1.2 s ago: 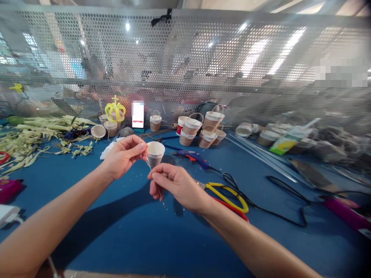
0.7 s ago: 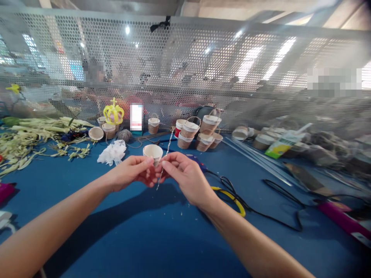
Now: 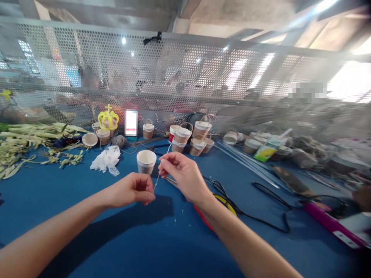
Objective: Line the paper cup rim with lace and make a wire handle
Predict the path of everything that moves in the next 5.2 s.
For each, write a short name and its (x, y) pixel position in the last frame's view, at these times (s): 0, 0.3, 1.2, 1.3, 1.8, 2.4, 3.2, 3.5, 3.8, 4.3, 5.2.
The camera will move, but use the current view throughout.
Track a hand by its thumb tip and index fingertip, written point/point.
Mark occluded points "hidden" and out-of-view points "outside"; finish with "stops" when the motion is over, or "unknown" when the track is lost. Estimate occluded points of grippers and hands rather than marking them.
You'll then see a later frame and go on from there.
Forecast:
thin metal wire: (163, 165) (164, 172) (144, 167) (139, 178) hidden hidden hidden hidden hidden hidden (143, 194)
blue hot glue gun: (186, 167) (186, 167) (186, 167) (186, 167) (184, 164) (179, 165) (184, 166) (184, 166) (184, 166) (184, 166) (185, 155)
strand of twine: hidden hidden hidden hidden hidden (136, 146) (116, 151) (119, 169) (120, 187) (115, 186) (118, 179)
left hand: (156, 198)/(149, 196) (155, 204)/(149, 201) (133, 152)/(131, 156) (138, 156)/(136, 159) (145, 167)/(143, 158) (141, 150)/(139, 146) (115, 139)/(115, 139) (105, 149)/(107, 150) (97, 159)/(100, 160) (153, 202)/(149, 204) (144, 190)/(142, 193)
right hand: (159, 162)/(160, 163) (164, 157)/(163, 160) (149, 170)/(152, 174) (138, 180)/(141, 185) (186, 166)/(187, 165) (170, 167)/(169, 164) (112, 166)/(113, 171) (124, 189)/(126, 198) (137, 212)/(140, 221) (141, 211)/(140, 213) (191, 166)/(190, 160)

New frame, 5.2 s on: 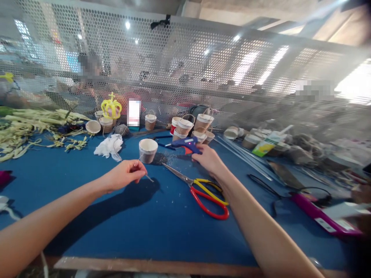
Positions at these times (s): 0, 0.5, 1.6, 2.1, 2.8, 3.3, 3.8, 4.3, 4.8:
thin metal wire: (145, 176) (136, 171) (141, 171) (139, 173) (134, 181) stops
blue hot glue gun: (187, 144) (187, 159) (183, 163) (185, 165) (183, 166) stops
strand of twine: (122, 161) (127, 160) (128, 160) (130, 159) (135, 161) stops
left hand: (146, 173)/(145, 175) (149, 163)/(147, 179) (150, 166)/(146, 186) (149, 166)/(143, 185) (145, 175)/(132, 187) (145, 176)/(136, 186) (145, 175)/(136, 187) (141, 175)/(130, 186) (140, 175)/(130, 187)
right hand: (191, 155)/(191, 149) (176, 168)/(172, 170) (172, 169)/(175, 183) (174, 170)/(175, 182) (171, 172)/(173, 185) (169, 172)/(172, 184) (169, 174)/(171, 184) (169, 175)/(170, 188) (170, 173)/(171, 185)

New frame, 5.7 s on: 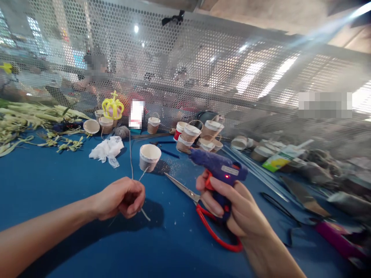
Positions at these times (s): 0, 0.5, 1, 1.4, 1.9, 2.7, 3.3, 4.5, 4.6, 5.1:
thin metal wire: (132, 191) (135, 191) (136, 187) (130, 178) (128, 185) (138, 189) (164, 184) (164, 187) stops
blue hot glue gun: (220, 168) (192, 183) (200, 168) (201, 164) (184, 164) (186, 171) stops
strand of twine: (132, 171) (132, 171) (131, 170) (129, 163) (128, 164) (128, 170) (142, 169) (140, 163) stops
left hand: (143, 189)/(134, 207) (142, 189)/(139, 206) (141, 185)/(138, 203) (135, 176)/(132, 194) (136, 178)/(132, 195) (147, 183)/(146, 200) (148, 179)/(146, 183) (152, 175)/(147, 179) (151, 174)/(146, 178) (150, 178)/(145, 181)
right hand: (208, 177)/(199, 186) (180, 191)/(178, 202) (188, 180)/(184, 183) (191, 165)/(196, 173) (180, 163)/(186, 174) (146, 174)/(147, 176) (161, 178)/(161, 181) (161, 178)/(161, 190) (161, 178)/(161, 191) (162, 177)/(158, 191)

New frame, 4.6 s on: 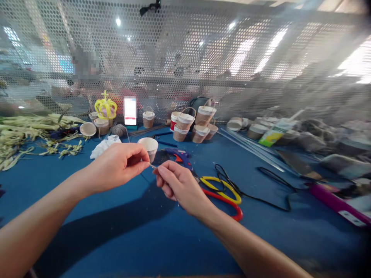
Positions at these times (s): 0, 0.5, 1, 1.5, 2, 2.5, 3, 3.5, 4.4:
strand of twine: (136, 155) (136, 157) (136, 157) (137, 157) (136, 155) (132, 146) stops
left hand: (148, 163)/(144, 167) (147, 166)/(143, 170) (147, 167)/(143, 170) (149, 167)/(145, 171) (149, 168)/(147, 172) stops
right hand: (158, 165)/(160, 177) (159, 164)/(157, 177) (154, 171)/(158, 180) (158, 168)/(159, 178) (159, 165)/(157, 179) (159, 168)/(159, 182) (157, 172)/(161, 185) (157, 173)/(160, 184) (160, 174)/(163, 183)

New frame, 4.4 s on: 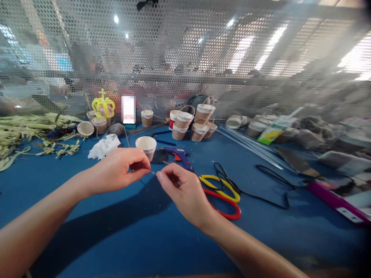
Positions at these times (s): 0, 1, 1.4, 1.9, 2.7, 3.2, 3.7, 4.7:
strand of twine: (129, 147) (130, 149) (130, 148) (131, 150) (131, 150) (128, 150) (130, 154) (132, 156)
left hand: (147, 170)/(145, 172) (150, 174)/(147, 178) (152, 177)/(148, 182) (155, 174)/(151, 180) (158, 172)/(152, 180) (154, 172)/(151, 175) (158, 174)/(154, 181) (157, 176)/(156, 182)
right hand: (158, 174)/(161, 183) (159, 171)/(162, 180) (160, 175)/(161, 185) (162, 170)/(163, 179) (162, 170)/(164, 179) (162, 177)/(163, 185) (164, 167)/(165, 176) (164, 170)/(164, 178)

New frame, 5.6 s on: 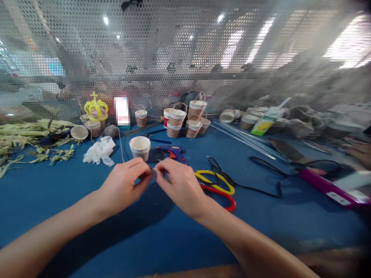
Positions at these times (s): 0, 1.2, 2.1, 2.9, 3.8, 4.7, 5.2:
thin metal wire: (155, 172) (147, 184) (156, 170) (155, 186) (154, 186) (153, 179) (154, 187)
strand of twine: (123, 158) (119, 150) (124, 155) (123, 152) (123, 151) (123, 154) (122, 150)
left hand: (150, 175)/(150, 181) (145, 175)/(143, 180) (152, 167)/(149, 172) (148, 164)/(146, 168) (149, 161)/(149, 165) (148, 168)/(147, 172) (151, 166)/(146, 170)
right hand: (159, 171)/(157, 177) (150, 184)/(149, 191) (153, 168)/(153, 172) (148, 172)/(152, 175) (148, 172)/(152, 174) (149, 173)/(152, 177) (147, 175)/(149, 177)

